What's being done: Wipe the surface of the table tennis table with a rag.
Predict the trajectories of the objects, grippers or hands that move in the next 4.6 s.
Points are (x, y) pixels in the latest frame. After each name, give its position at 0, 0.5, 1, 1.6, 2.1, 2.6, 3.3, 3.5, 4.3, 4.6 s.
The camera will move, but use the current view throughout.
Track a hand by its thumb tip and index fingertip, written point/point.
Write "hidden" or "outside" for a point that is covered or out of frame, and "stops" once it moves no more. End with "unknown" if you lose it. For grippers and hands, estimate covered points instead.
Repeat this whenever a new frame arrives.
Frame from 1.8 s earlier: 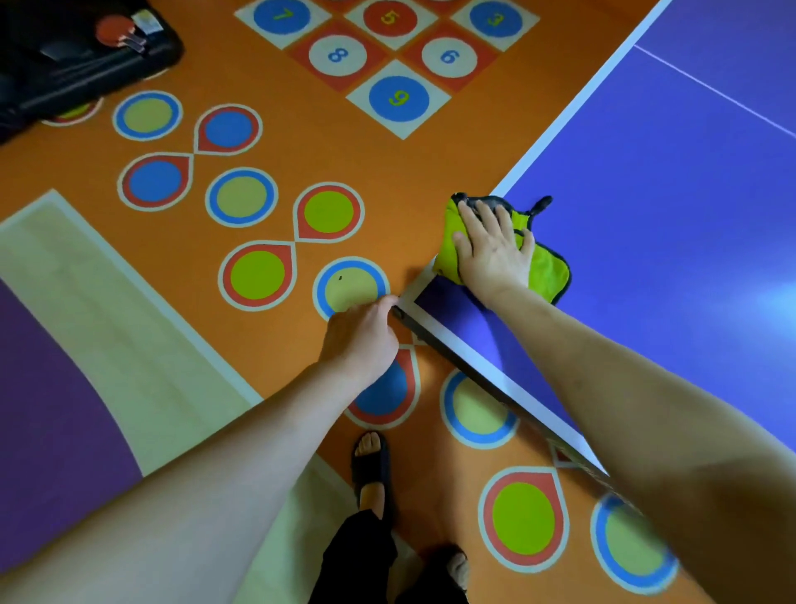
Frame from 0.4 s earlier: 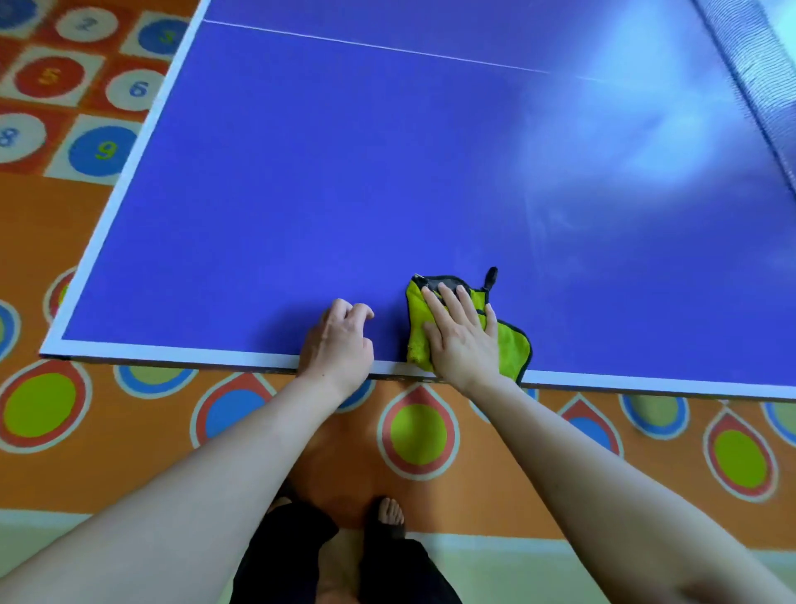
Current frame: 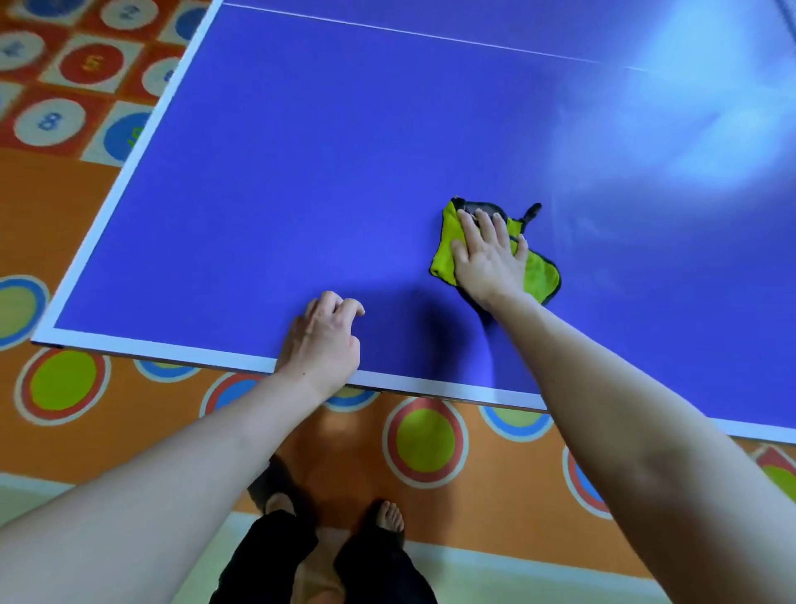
lime green rag with black trim: (493, 254) (486, 313) (379, 217) (179, 192) (408, 238) (467, 296) (154, 240) (180, 268) (490, 335) (388, 337)
left hand: (344, 330)/(357, 310) (358, 312)/(369, 294) (189, 249)/(200, 229) (77, 268)/(93, 244) (284, 296)/(301, 276) (316, 297)/(330, 276) (35, 313)/(37, 280) (61, 324)/(67, 292) (335, 341)/(345, 315) (217, 332)/(227, 307)
right hand: (460, 242)/(465, 214) (449, 295)/(459, 264) (347, 195)/(364, 173) (133, 201)/(131, 180) (378, 233)/(371, 205) (442, 270)/(465, 245) (112, 251)/(107, 218) (145, 284)/(136, 255) (461, 312)/(480, 284) (365, 306)/(396, 282)

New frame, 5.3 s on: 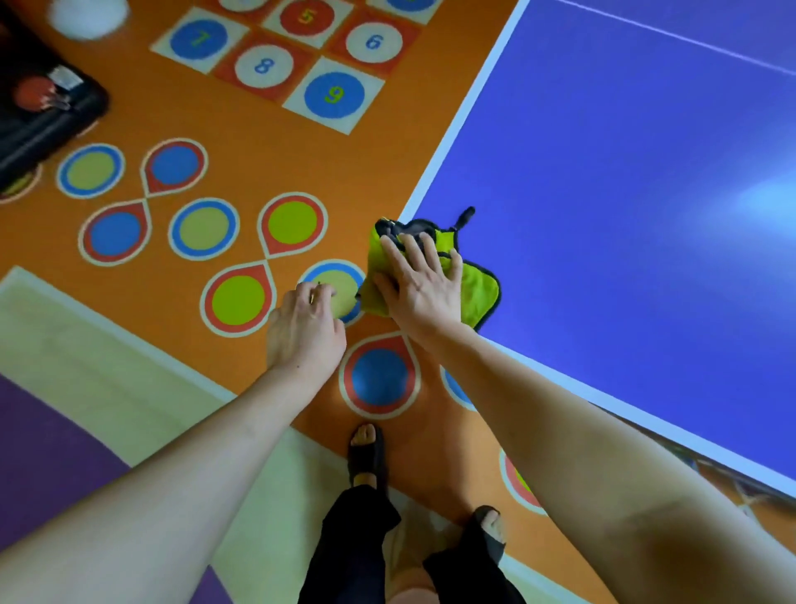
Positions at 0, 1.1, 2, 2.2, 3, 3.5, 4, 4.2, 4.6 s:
lime green rag with black trim: (428, 276) outside (290, 62) outside outside outside outside outside outside
left hand: (329, 321)/(330, 296) (703, 458)/(706, 453) (80, 89)/(114, 69) outside outside outside outside outside outside
right hand: (381, 273)/(389, 240) outside outside outside outside outside outside outside outside

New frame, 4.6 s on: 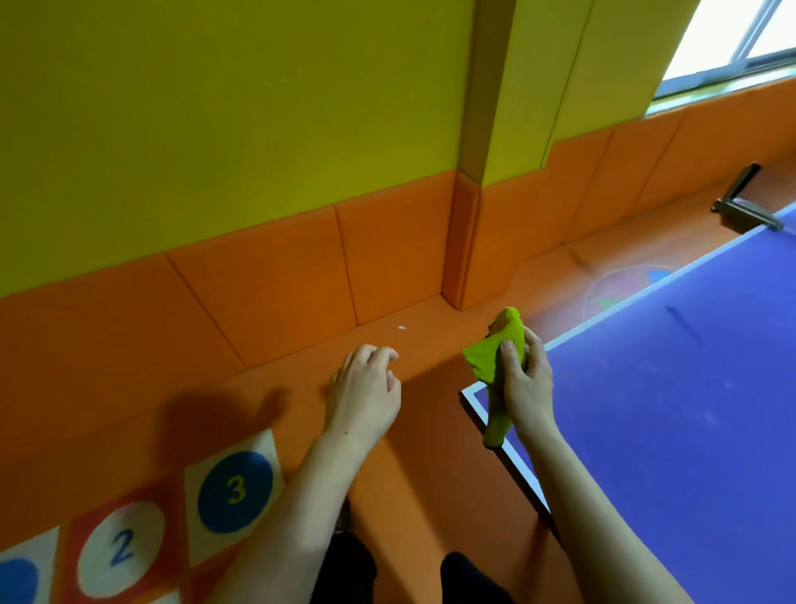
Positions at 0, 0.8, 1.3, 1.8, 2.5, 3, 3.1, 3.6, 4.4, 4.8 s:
lime green rag with black trim: (498, 365) (545, 315) (601, 305) (553, 355) (517, 352) (548, 363) (563, 375) (641, 448) (627, 491) (626, 492)
left hand: (388, 372)/(395, 353) (488, 247)/(500, 244) (563, 243)/(576, 248) (584, 292)/(590, 306) (552, 302)/(553, 316) (575, 318)/(578, 333) (591, 325)/(594, 340) (661, 363)/(662, 381) (661, 409)/(663, 428) (651, 474)/(677, 486)
right hand: (509, 345)/(509, 331) (565, 306)/(574, 306) (626, 299)/(637, 308) (570, 360)/(579, 376) (532, 354)/(537, 379) (564, 368)/(570, 391) (580, 380)/(585, 405) (654, 448)/(676, 477) (642, 475)/(662, 514) (603, 501)/(611, 523)

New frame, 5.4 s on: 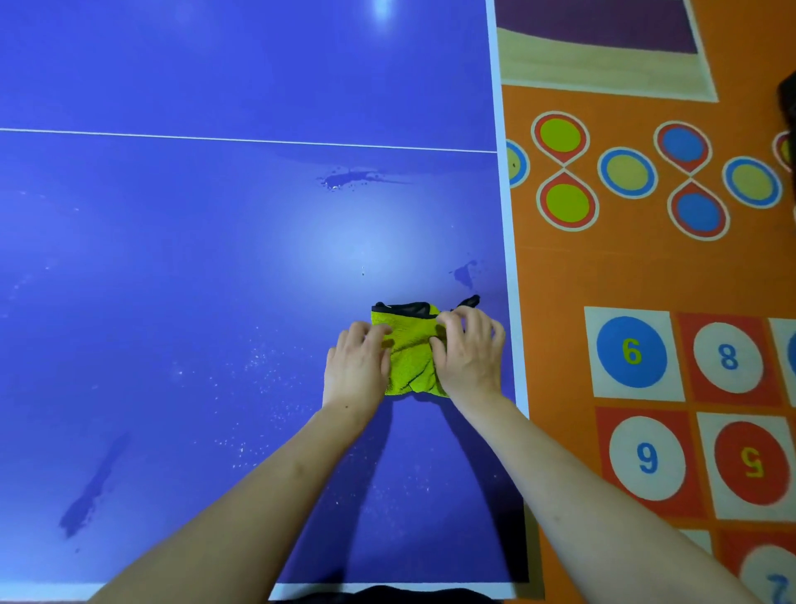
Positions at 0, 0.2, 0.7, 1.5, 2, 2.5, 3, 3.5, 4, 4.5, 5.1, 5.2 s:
lime green rag with black trim: (425, 351) (424, 352) (469, 355) (462, 202) (462, 183) (457, 285) (439, 176) (398, 352) (373, 207) (357, 242) (325, 328) (323, 290)
left hand: (379, 353)/(382, 333) (376, 360)/(380, 333) (426, 364)/(434, 331) (329, 285)/(331, 260) (331, 277)/(332, 246) (330, 278)/(332, 247) (330, 280)/(333, 246) (290, 285)/(297, 256) (247, 279)/(252, 252) (239, 273)/(250, 252) (195, 280)/(210, 253) (194, 268)/(204, 250)
right hand: (439, 340)/(447, 322) (403, 351)/(407, 318) (451, 352)/(456, 318) (424, 188)/(422, 167) (422, 174)/(427, 148) (418, 279)/(428, 251) (403, 167)/(409, 146) (358, 343)/(365, 312) (335, 196)/(341, 173) (317, 237)/(327, 211) (284, 317)/(291, 286) (283, 278)/(290, 251)

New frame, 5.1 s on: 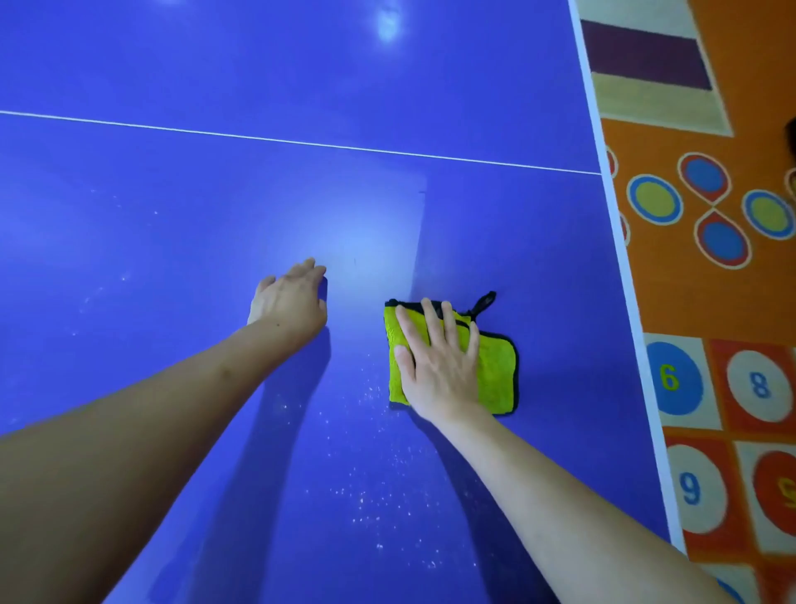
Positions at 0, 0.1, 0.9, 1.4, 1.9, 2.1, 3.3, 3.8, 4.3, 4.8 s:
lime green rag with black trim: (450, 359) (442, 315) (414, 244) (359, 417) (354, 298) (355, 214) (296, 281) (301, 166) (291, 369) (298, 198)
left hand: (307, 300)/(318, 269) (303, 286)/(308, 265) (284, 282)/(306, 248) (221, 345)/(248, 303) (203, 296)/(227, 257) (206, 298)/(232, 254) (163, 314)/(199, 277) (170, 314)/(202, 276) (156, 317)/(200, 281) (161, 321)/(205, 281)
right hand: (404, 345)/(407, 310) (399, 301)/(402, 270) (369, 232)/(378, 205) (309, 403)/(320, 363) (309, 283)/(317, 252) (313, 198)/(320, 172) (252, 267)/(261, 236) (256, 151)/(264, 127) (244, 360)/(253, 324) (254, 186)/(261, 161)

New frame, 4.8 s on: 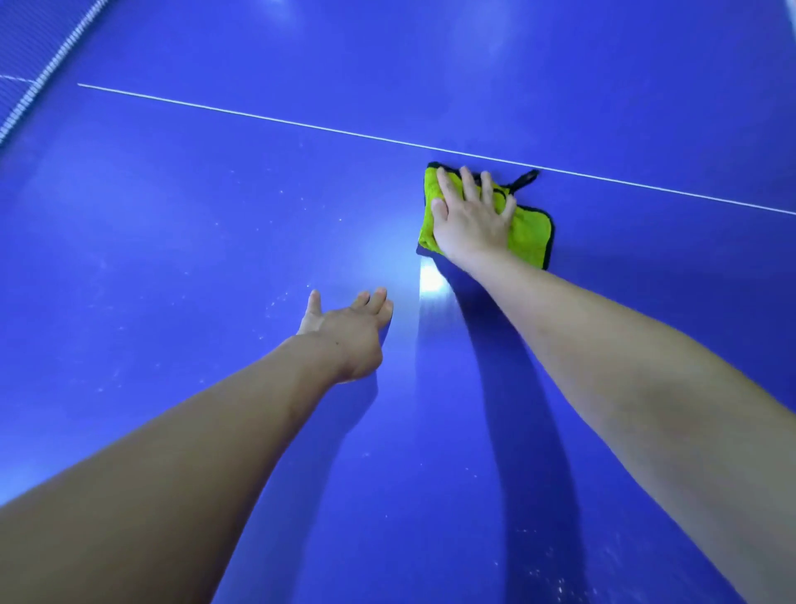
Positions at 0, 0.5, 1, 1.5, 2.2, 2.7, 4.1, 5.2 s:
lime green rag with black trim: (484, 218) (500, 337) (496, 195) (559, 216) outside (675, 273) outside (485, 291)
left hand: (352, 340)/(388, 300) (366, 341)/(386, 300) (398, 286)/(403, 257) (452, 269)/(449, 251) (673, 274)/(661, 264) (519, 276)/(516, 263) (714, 352)/(706, 324) (347, 361)/(354, 330)
right hand: (443, 201)/(448, 175) (452, 323)/(457, 289) (460, 174)/(465, 154) (520, 204)/(510, 181) outside (645, 237)/(665, 218) outside/(793, 274) (433, 278)/(442, 249)

